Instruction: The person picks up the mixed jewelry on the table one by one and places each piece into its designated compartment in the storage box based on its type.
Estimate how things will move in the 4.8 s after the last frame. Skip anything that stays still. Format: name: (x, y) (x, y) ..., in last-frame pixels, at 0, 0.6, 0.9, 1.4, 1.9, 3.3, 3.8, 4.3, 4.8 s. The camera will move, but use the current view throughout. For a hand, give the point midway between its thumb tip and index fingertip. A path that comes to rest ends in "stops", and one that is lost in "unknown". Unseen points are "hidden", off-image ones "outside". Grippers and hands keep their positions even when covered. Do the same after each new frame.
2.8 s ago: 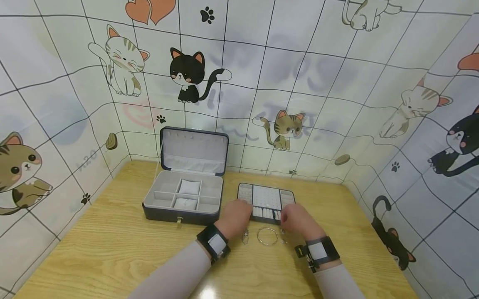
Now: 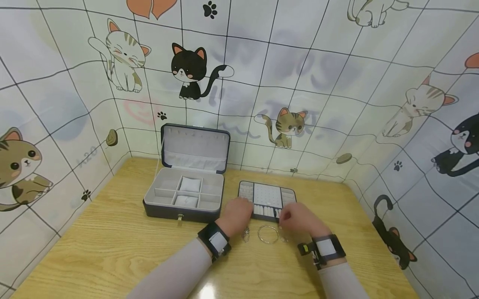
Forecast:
small silver earring: (281, 228) (281, 212) (280, 211) (281, 209) (284, 206) (283, 204) (278, 203) stops
right hand: (286, 225) (283, 212) (283, 212) (283, 208) (288, 201) (288, 202) (282, 202) stops

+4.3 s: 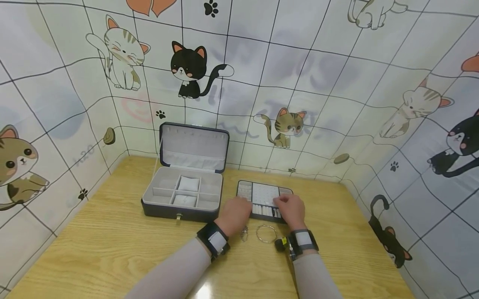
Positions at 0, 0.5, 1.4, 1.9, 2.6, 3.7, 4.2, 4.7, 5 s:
right hand: (279, 201) (278, 201) (277, 201) (277, 203) (277, 203) (286, 198) (281, 212) (288, 230) (290, 237)

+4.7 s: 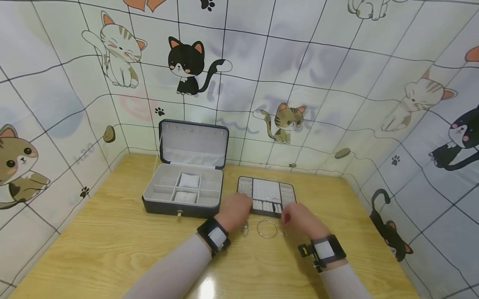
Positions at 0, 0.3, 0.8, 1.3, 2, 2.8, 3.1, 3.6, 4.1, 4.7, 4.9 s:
small silver earring: (284, 234) (284, 234) (285, 235) (285, 236) (281, 225) (278, 214) (281, 209) (280, 205) (283, 190) (281, 188) (278, 189)
right hand: (288, 226) (291, 232) (291, 237) (289, 237) (287, 223) (282, 210) (285, 208) (285, 203) (286, 185) (283, 184) (280, 186)

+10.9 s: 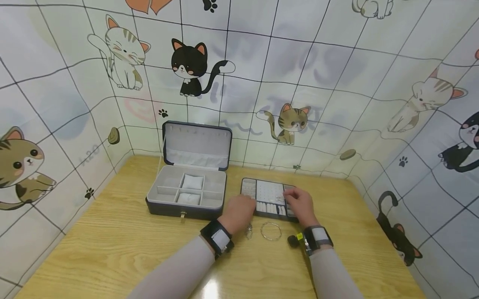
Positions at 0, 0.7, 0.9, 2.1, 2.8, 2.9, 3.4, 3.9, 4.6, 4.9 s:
silver bangle bracelet: (271, 232) (271, 232) (271, 232) (271, 232) (266, 233) (266, 233) (264, 233) (262, 237) (260, 229) (262, 226)
right hand: (288, 194) (284, 198) (280, 204) (274, 216) (273, 218) (273, 218) (273, 222) (274, 228) (271, 225) (270, 220)

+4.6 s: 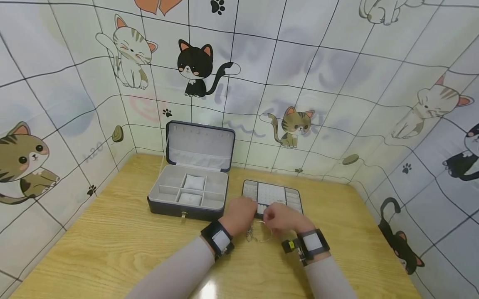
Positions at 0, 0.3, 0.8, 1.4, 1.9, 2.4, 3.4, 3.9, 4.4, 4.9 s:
silver bangle bracelet: (260, 232) (262, 228) (271, 214) (272, 208) (272, 207) (269, 207) (268, 209) (268, 209) (267, 208) (268, 205)
left hand: (254, 213) (254, 213) (254, 213) (252, 215) (260, 209) (265, 201) (265, 207) (264, 207) (263, 205) (264, 200)
right hand: (272, 227) (272, 223) (278, 212) (281, 207) stops

